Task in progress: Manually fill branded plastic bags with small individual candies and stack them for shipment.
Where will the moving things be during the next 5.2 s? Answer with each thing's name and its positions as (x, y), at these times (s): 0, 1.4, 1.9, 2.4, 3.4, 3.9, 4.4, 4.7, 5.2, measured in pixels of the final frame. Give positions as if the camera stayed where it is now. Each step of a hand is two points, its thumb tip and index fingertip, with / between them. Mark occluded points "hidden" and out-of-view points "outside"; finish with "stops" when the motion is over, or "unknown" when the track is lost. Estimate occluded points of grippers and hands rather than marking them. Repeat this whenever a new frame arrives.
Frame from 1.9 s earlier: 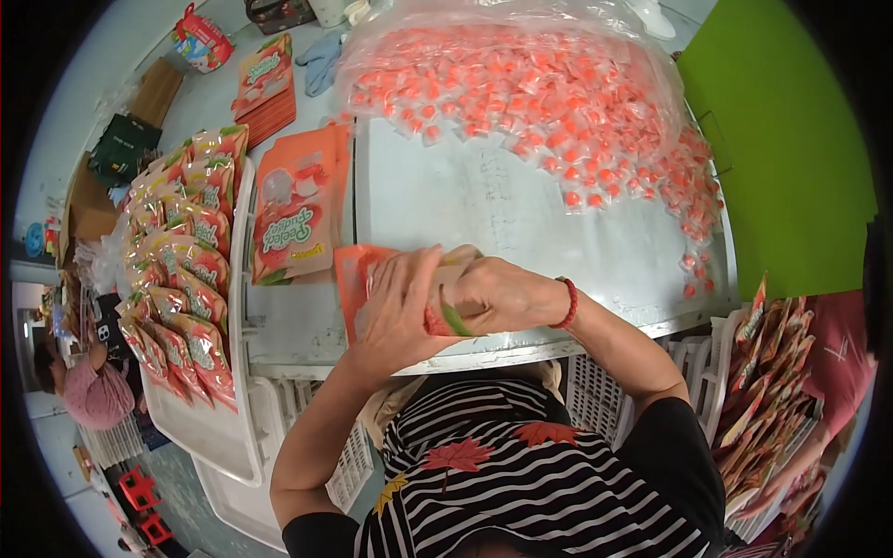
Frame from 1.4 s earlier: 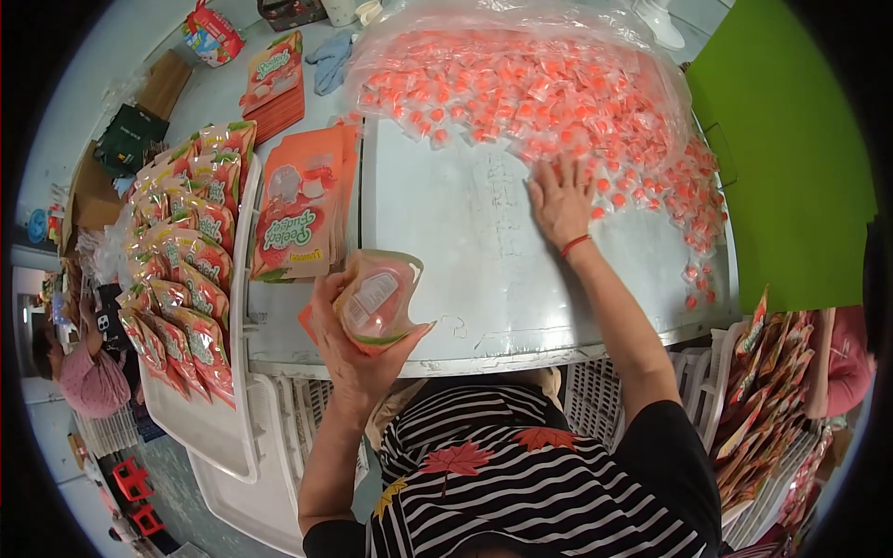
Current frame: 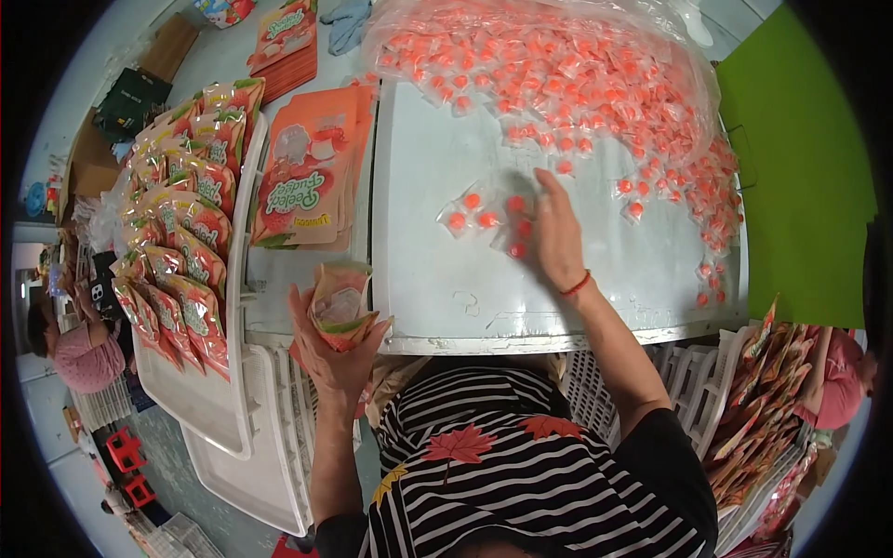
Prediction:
orange branded candy pouch: (339, 310) (322, 308) (321, 314) (320, 306) (331, 296) (328, 300) (331, 299) (324, 305) (393, 282)
bunch of wrapped red candies: (500, 220) (440, 236) stops
left hand: (383, 325)/(290, 287) (360, 325)/(271, 289) (359, 328)/(274, 294) (363, 322)/(270, 290) (369, 315)/(283, 276) (369, 317)/(281, 280) (367, 318)/(280, 283) (360, 320)/(275, 287) (435, 306)/(365, 250)
right hand: (530, 207)/(538, 174) (612, 155)/(592, 144) (608, 170)/(598, 157) (564, 182)/(570, 158) (630, 186)/(642, 170) (625, 174)/(616, 161) (600, 177)/(592, 159) (565, 153)/(559, 137) (523, 251)/(525, 209)

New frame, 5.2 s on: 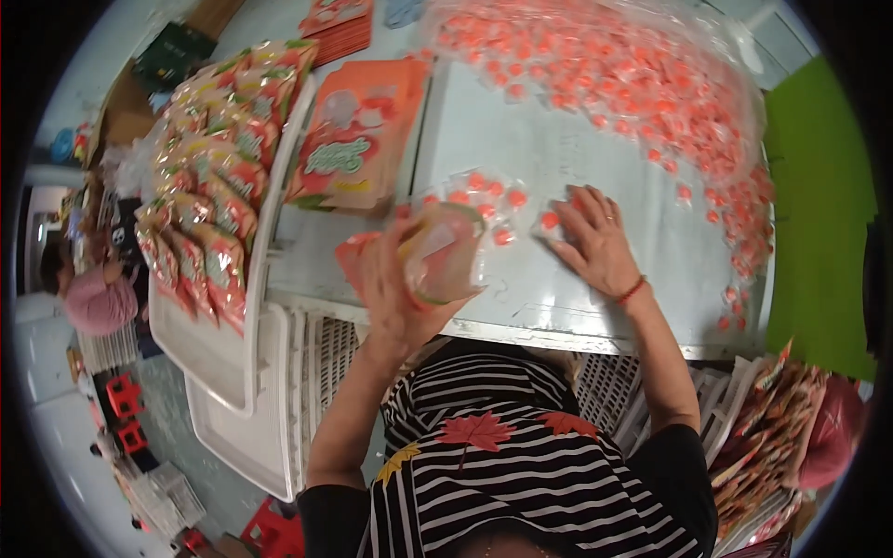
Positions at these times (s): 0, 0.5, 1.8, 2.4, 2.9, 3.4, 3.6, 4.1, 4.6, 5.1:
orange branded candy pouch: (426, 258) (444, 246) (401, 243) (370, 226) (375, 240) (396, 236) (401, 231) (399, 222) (313, 267) (291, 297)
bunch of wrapped red candies: (488, 202) (486, 196) (445, 199) (424, 222) (459, 211) (415, 167) (400, 185) hidden hidden hidden
bunch of wrapped red candies: hidden hidden hidden hidden hidden hidden hidden (475, 177) (470, 173) (456, 171)
left hand: (463, 288)/(403, 221) (485, 286)/(401, 201) (489, 244)/(435, 179) (435, 246)/(319, 195) (430, 257)/(335, 211) (450, 241)/(378, 190) (453, 234)/(381, 186) (456, 245)/(373, 189) (377, 278)/(255, 274) (346, 303)/(238, 312)
right hand: (555, 247)/(562, 206) (512, 243)/(517, 193) (439, 154)/(449, 169) (486, 188)/(493, 162) (435, 238)/(437, 226) (473, 114)/(458, 135) (465, 137)/(446, 156) (509, 158)/(487, 149) (456, 189)/(474, 145) (430, 184)/(441, 164)

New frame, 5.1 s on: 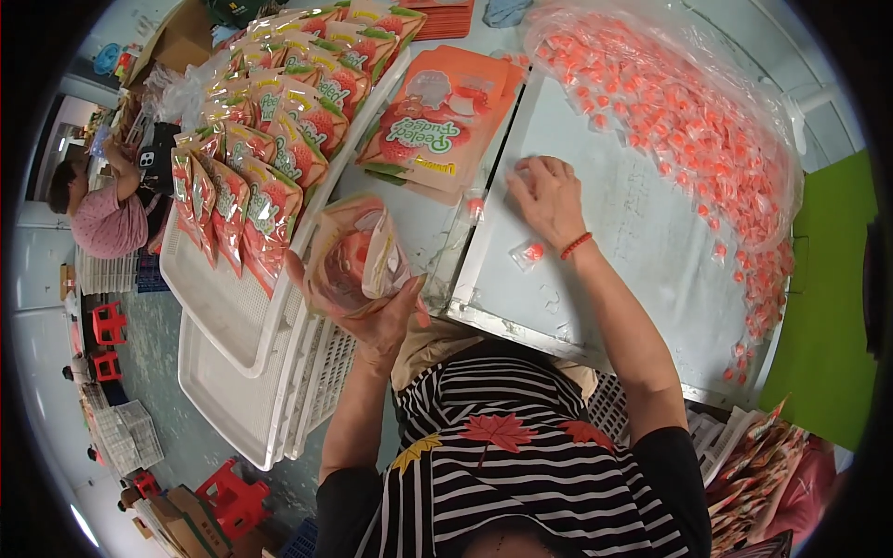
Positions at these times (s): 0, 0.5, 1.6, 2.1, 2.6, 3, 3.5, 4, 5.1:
orange branded candy pouch: (356, 258) (363, 260) (494, 206) (538, 191) (515, 180) (462, 194) (500, 195) (539, 279) (524, 296)
bunch of wrapped red candies: (533, 179) (530, 214) (568, 206) (610, 147) (505, 181) hidden hidden hidden hidden
left hand: (415, 279)/(289, 260) (427, 282)/(304, 249) (528, 244)/(453, 163) (570, 225)/(513, 153) (563, 233)/(466, 147) (533, 239)/(390, 184) (560, 235)/(464, 161) (513, 244)/(477, 151) (510, 266)/(518, 258)
right hand: (507, 185)/(520, 169) (507, 233)/(508, 207) (553, 212)/(561, 200) (648, 126)/(617, 136) (671, 152)/(639, 149) (518, 208)/(521, 188) (524, 199)/(534, 163) (576, 285)/(591, 256) (557, 288)/(575, 281)

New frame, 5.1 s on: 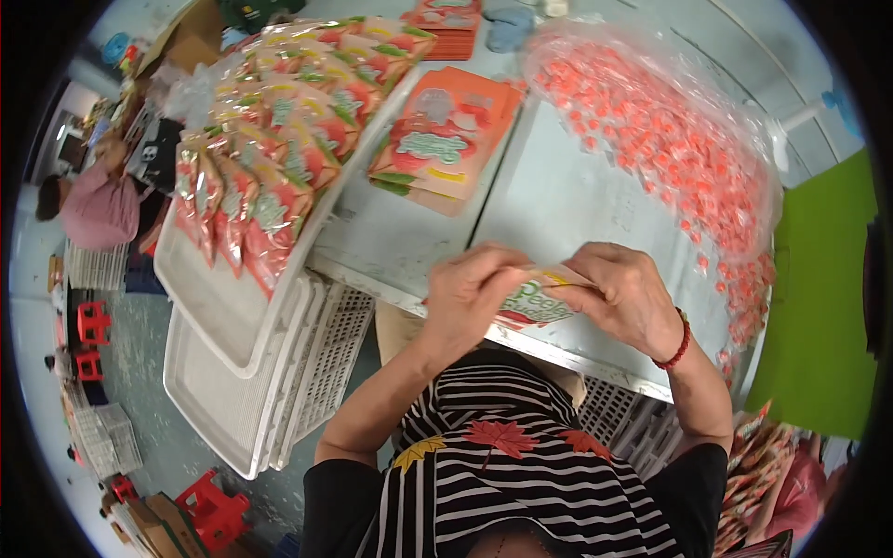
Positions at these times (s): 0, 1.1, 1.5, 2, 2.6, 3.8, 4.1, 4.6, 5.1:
orange branded candy pouch: (530, 297) (428, 290) (346, 224) (204, 242) (188, 193) (189, 209) stops
orange branded candy pouch: (442, 133) (442, 133) (442, 133) (442, 133) (442, 133) (452, 132) (456, 133) (519, 159) (516, 185)
left hand: (517, 271)/(524, 265) (382, 275)/(387, 266) (418, 291)/(317, 236) (250, 255)/(221, 247) (210, 193)/(185, 199) (404, 190)/(419, 173) (426, 180)/(415, 172) (519, 237)/(501, 229) (538, 236)/(554, 211)
right hand: (560, 292)/(575, 287) (481, 284)/(503, 275) (370, 253)/(379, 243) (298, 313)/(286, 296) (498, 263)/(495, 269) (520, 289)/(518, 286) (520, 285)/(517, 283) (528, 221)/(526, 228) (555, 234)/(565, 239)

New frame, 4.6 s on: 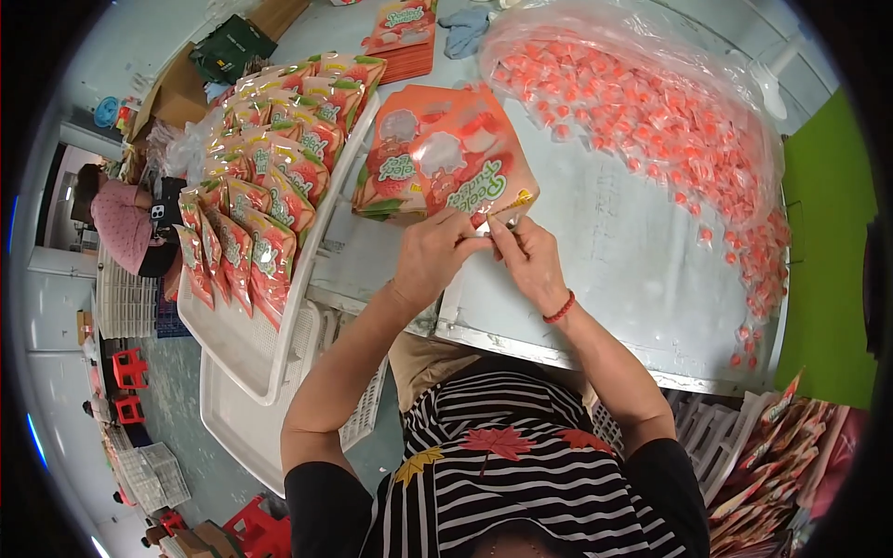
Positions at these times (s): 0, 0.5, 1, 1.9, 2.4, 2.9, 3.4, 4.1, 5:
orange branded candy pouch: (472, 165) (476, 191) (504, 216) (534, 265) (509, 252) (510, 263) (423, 286) (404, 286) (388, 280)
bunch of wrapped red candies: hidden hidden hidden hidden hidden (612, 134) (581, 170) (580, 187) (544, 186)
left hand: (484, 242)/(464, 238) (506, 237)/(514, 209) (544, 271)/(565, 241) (558, 317)/(595, 273) (550, 279)/(563, 232) (536, 300)/(481, 210) (459, 312)/(400, 251) (437, 312)/(368, 257) (422, 300)/(349, 252)
right hand: (492, 224)/(495, 231) (523, 232)/(536, 235) (554, 239)/(532, 229) (542, 262)/(521, 236) (555, 263)/(534, 252) (590, 139)/(604, 115) (556, 188)/(562, 159) (603, 203)/(603, 185) (531, 200)/(541, 164)

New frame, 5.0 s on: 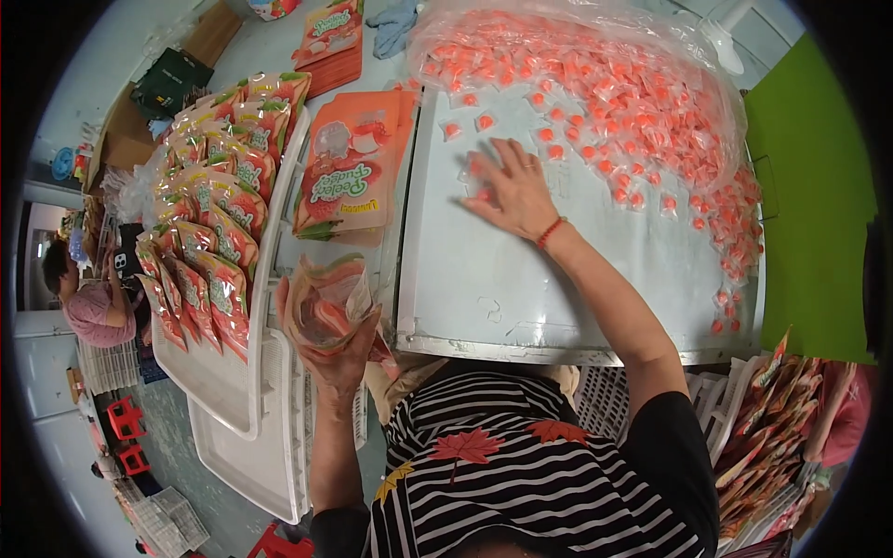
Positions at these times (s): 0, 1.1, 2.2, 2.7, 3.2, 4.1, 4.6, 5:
bunch of wrapped red candies: (486, 179) (442, 248) (451, 252) stops
bunch of wrapped red candies: hidden hidden (482, 127) (460, 140) (446, 207) stops
left hand: (374, 317)/(293, 282) (379, 316)/(289, 282) (362, 314)/(280, 285) (367, 317)/(289, 285) (361, 312)/(297, 282) (390, 315)/(310, 275) stops
right hand: (475, 194)/(482, 155) (410, 257)/(413, 220) (524, 85)/(509, 86) (445, 137)/(441, 127) (542, 137)/(544, 121) (581, 116)/(577, 108) (555, 100)/(554, 90) (556, 108)/(552, 96)

